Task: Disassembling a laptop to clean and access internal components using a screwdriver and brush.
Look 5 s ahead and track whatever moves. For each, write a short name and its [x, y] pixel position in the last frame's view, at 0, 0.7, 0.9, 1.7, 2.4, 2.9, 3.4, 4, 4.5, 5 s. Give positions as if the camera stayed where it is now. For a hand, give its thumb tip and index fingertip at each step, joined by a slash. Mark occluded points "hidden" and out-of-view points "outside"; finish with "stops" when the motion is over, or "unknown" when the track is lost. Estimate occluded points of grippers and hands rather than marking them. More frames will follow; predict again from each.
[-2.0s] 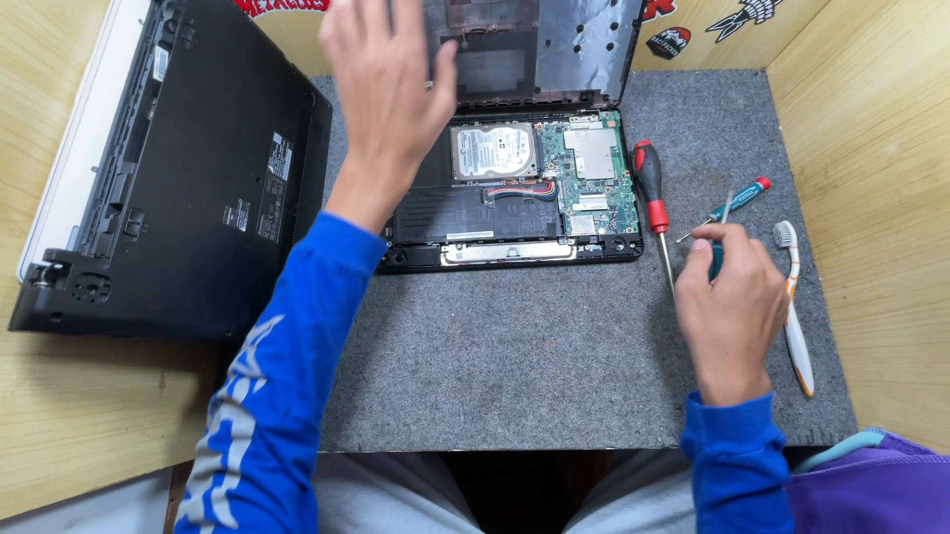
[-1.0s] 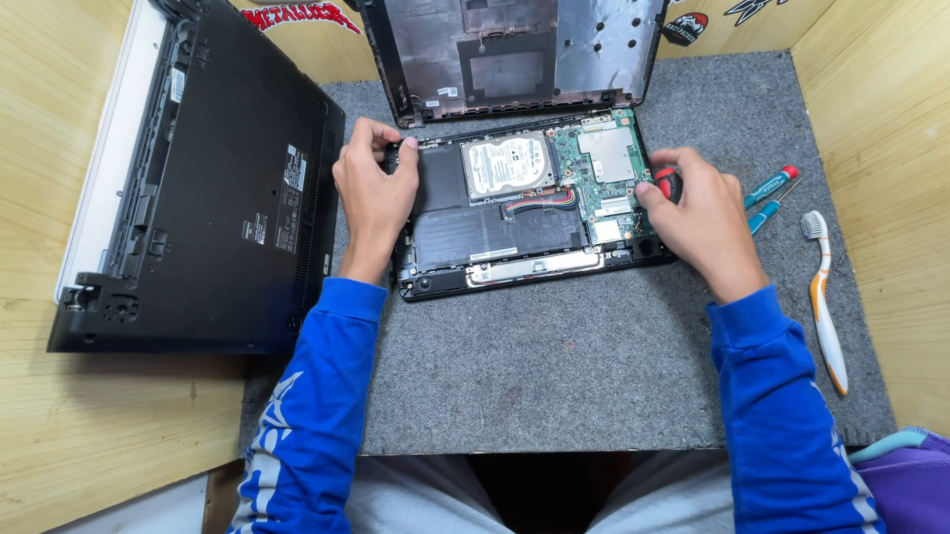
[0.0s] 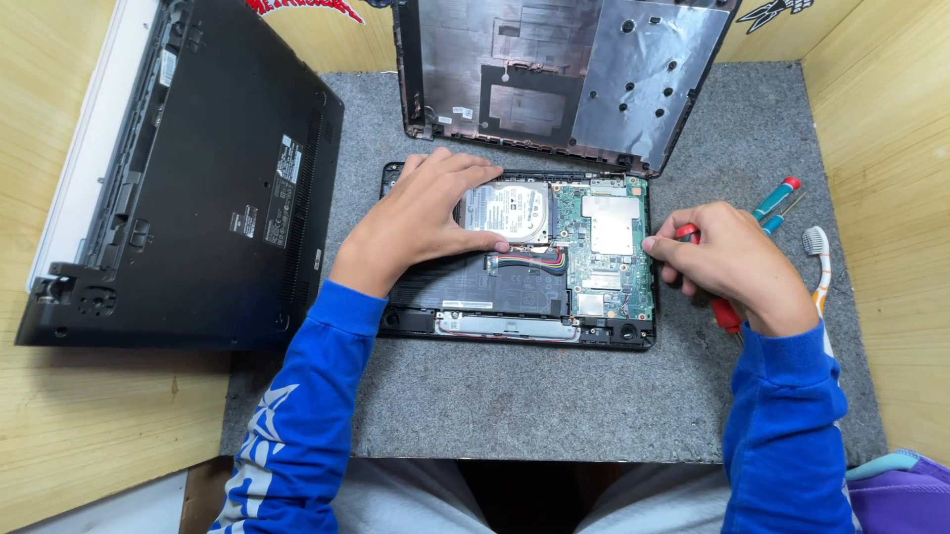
laptop bottom cover with silvery lining: [552, 77] [539, 51] [525, 59] [517, 63] stops
2.5-inch hard drive: [506, 212] [492, 199] [493, 185] [489, 186] [487, 178] [511, 180] [485, 155] [491, 160] [511, 179] [526, 132]
white and orange toothbrush: [821, 297] [821, 297] [821, 297] [817, 226] [832, 317] [611, 185] [609, 175] [612, 194] [656, 164] [687, 160]
left hand: [508, 249]/[503, 169] [485, 244]/[477, 176] [485, 222]/[483, 158] [494, 185]/[492, 154] [492, 169]/[482, 142] [495, 166]/[501, 153] [472, 167]/[506, 161] [472, 169]/[499, 183] [474, 177]/[506, 176] [514, 151]/[505, 149]
right hand: [647, 243]/[660, 262] [649, 103]/[668, 96] [638, 86]/[657, 79] [827, 228]/[759, 279] [829, 345]/[851, 330] [633, 212]/[636, 202] [615, 186]/[625, 192] [620, 195]/[633, 204] [662, 179]/[677, 193] [697, 168]/[710, 185]

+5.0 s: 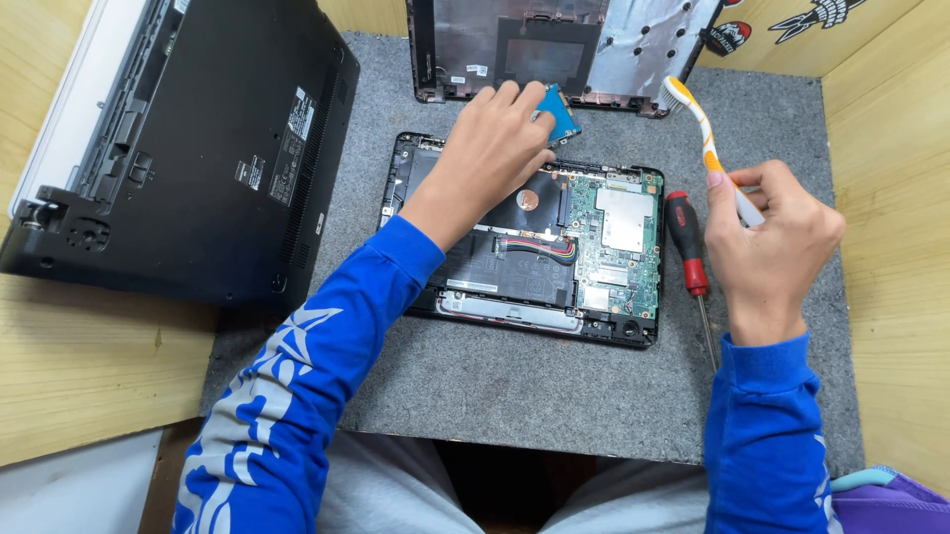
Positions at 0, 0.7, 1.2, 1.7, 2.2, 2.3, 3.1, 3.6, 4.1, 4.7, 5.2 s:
2.5-inch hard drive: [549, 116] [540, 89] [529, 91] stops
white and orange toothbrush: [712, 160] [701, 167] [629, 213] [620, 294] [665, 330] [714, 331] [839, 308] stops
large red and black screwdriver: [692, 263] [692, 263] [692, 263] [692, 263] [692, 263] [692, 263] [690, 250] [753, 138] [739, 154] [757, 170] [746, 173]
left hand: [534, 135]/[526, 131] [529, 105]/[528, 49] [543, 188]/[530, 154] [538, 188]/[526, 158] [584, 269]/[553, 245] [579, 259]/[553, 245] [567, 246]/[560, 245] [586, 255]/[548, 267] [575, 248]/[562, 239] [610, 233]/[591, 240] [656, 248]/[661, 253]
right hand: [718, 171]/[729, 189] [707, 178]/[716, 193] [646, 221]/[664, 229] [631, 305]/[650, 321] [672, 351]/[690, 370] [716, 348]/[727, 366] [680, 265]/[701, 252] [721, 156]/[748, 127] [698, 177]/[740, 151] [706, 198]/[758, 171] [700, 196]/[742, 165]

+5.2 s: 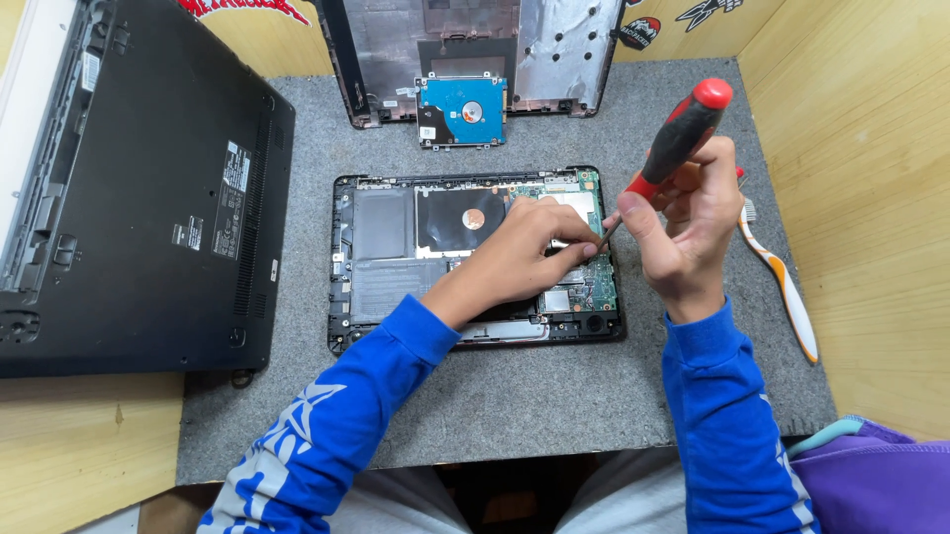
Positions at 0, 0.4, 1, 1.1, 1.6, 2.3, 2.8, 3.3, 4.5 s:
large red and black screwdriver: [661, 163] [667, 162] [683, 172] [674, 165] [657, 171] [662, 185] [673, 179] [627, 176] [606, 168]
left hand: [598, 243]/[605, 247] [600, 249]/[596, 250] [595, 252]/[593, 249] [596, 250]/[599, 245] [619, 245]/[590, 243] [609, 254]/[607, 250] [620, 253]/[597, 247] [616, 250]/[583, 243] [612, 243]/[570, 243]
right hand: [623, 190]/[657, 156] [625, 192]/[664, 155] [626, 195]/[650, 173] [622, 199]/[638, 181] [625, 209]/[634, 176] [627, 220]/[637, 201] [624, 214]/[642, 187] [620, 224]/[624, 179] [596, 234]/[611, 177]

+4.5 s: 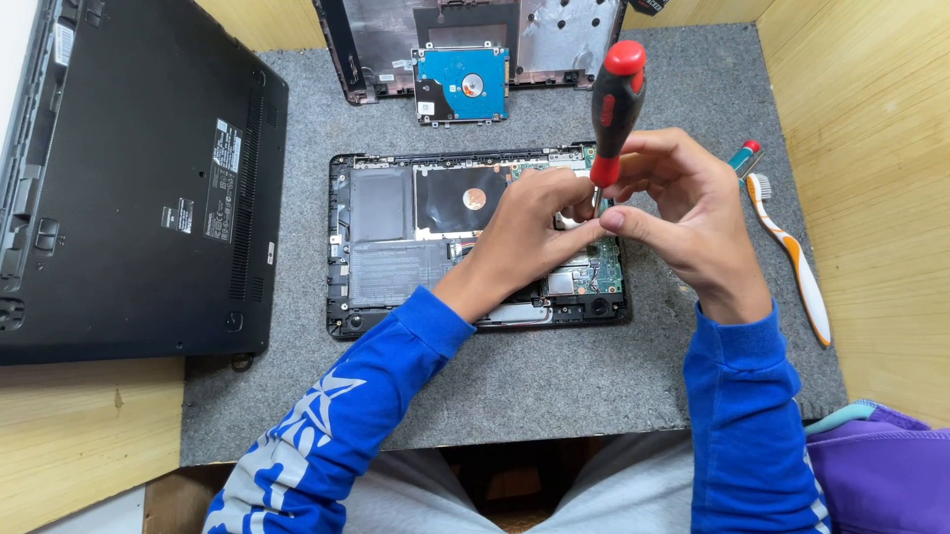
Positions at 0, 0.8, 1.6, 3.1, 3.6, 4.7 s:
large red and black screwdriver: [610, 141] [760, 96] [699, 113] [708, 167] [738, 148] [720, 146]
left hand: [617, 224]/[573, 223] [596, 245]/[589, 243] [582, 209]/[583, 220] [604, 237]/[597, 233] [575, 225]/[601, 219] [592, 218]/[587, 232]
right hand: [600, 214]/[617, 153] [710, 133]/[729, 113] [654, 150]/[679, 131] [622, 180]/[628, 165] [648, 161]/[660, 135] [632, 162]/[659, 141]

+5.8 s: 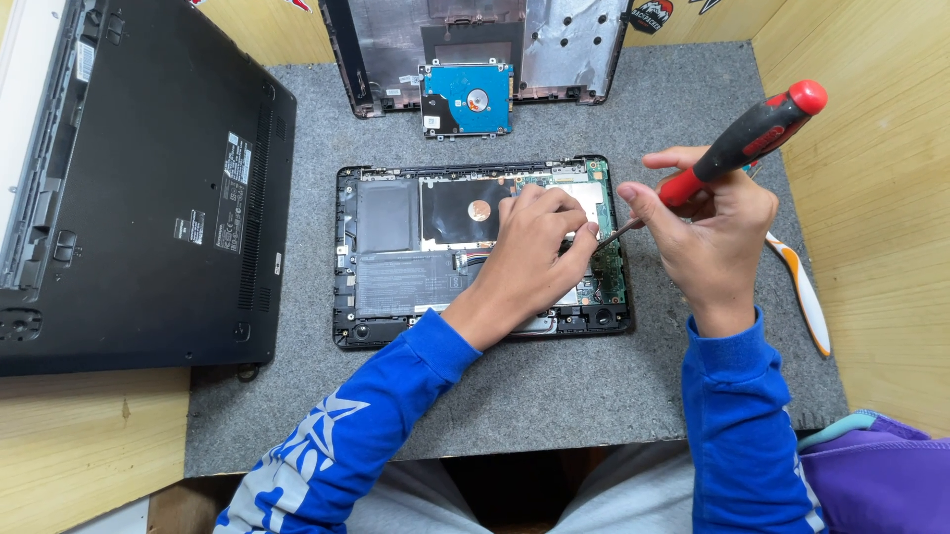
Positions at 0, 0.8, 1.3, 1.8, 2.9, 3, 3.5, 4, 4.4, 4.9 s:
large red and black screwdriver: [707, 169] [673, 169] [727, 165] [845, 148] [768, 200] [769, 195] [755, 193] [712, 164] [706, 144] [703, 151]
left hand: [593, 228]/[586, 244] [618, 247]/[608, 241] [590, 228]/[614, 223] [639, 217]/[631, 222] [593, 239]/[598, 235] [591, 240]/[597, 235] [585, 242]/[590, 238] [614, 237]/[632, 215] [651, 212]/[645, 216] [651, 222]/[651, 218]
right hand: [622, 182]/[651, 163] [613, 207]/[637, 170] [665, 186]/[676, 151] [771, 154]/[787, 128] [713, 194]/[731, 176] [717, 189]/[733, 173] [706, 189]/[718, 174] [664, 180]/[661, 162] [686, 176]/[678, 128] [692, 171]/[697, 111]

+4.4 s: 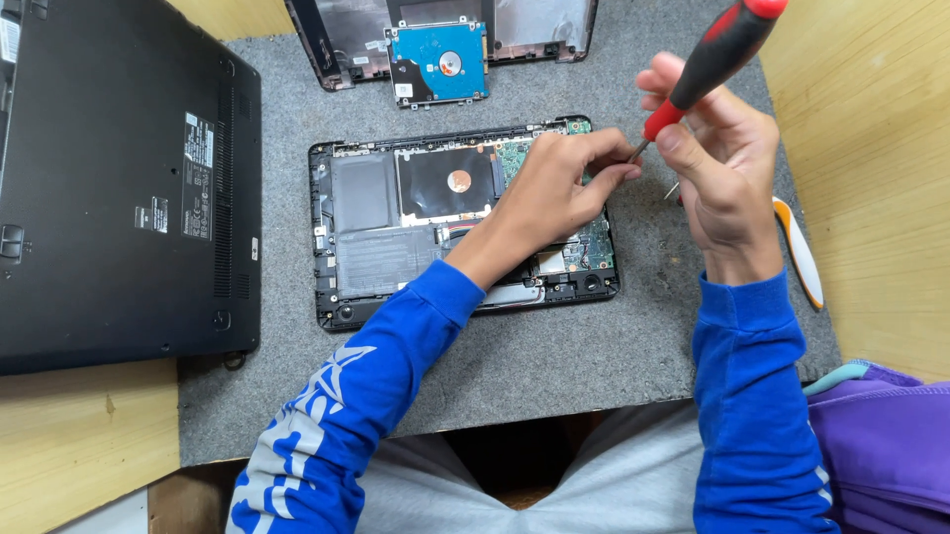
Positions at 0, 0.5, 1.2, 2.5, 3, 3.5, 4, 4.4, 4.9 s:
large red and black screwdriver: [684, 92] [682, 99] [674, 94] [823, 76] [862, 106] [752, 176] [761, 167] [769, 184] [765, 188]
left hand: [631, 170]/[625, 175] [632, 180]/[632, 177] [638, 178]/[637, 170] [633, 163]/[631, 167] [636, 152]/[628, 141] [573, 246]/[591, 242] [579, 253]/[590, 251] [557, 266]/[592, 244] [581, 270]/[593, 263]
right hand: [664, 128]/[655, 77] [670, 121]/[674, 56] [640, 135]/[651, 96] [737, 103]/[761, 76] [781, 148]/[811, 105] [683, 200]/[726, 173] [697, 198]/[745, 173] [694, 205]/[739, 186] [695, 206]/[739, 183]

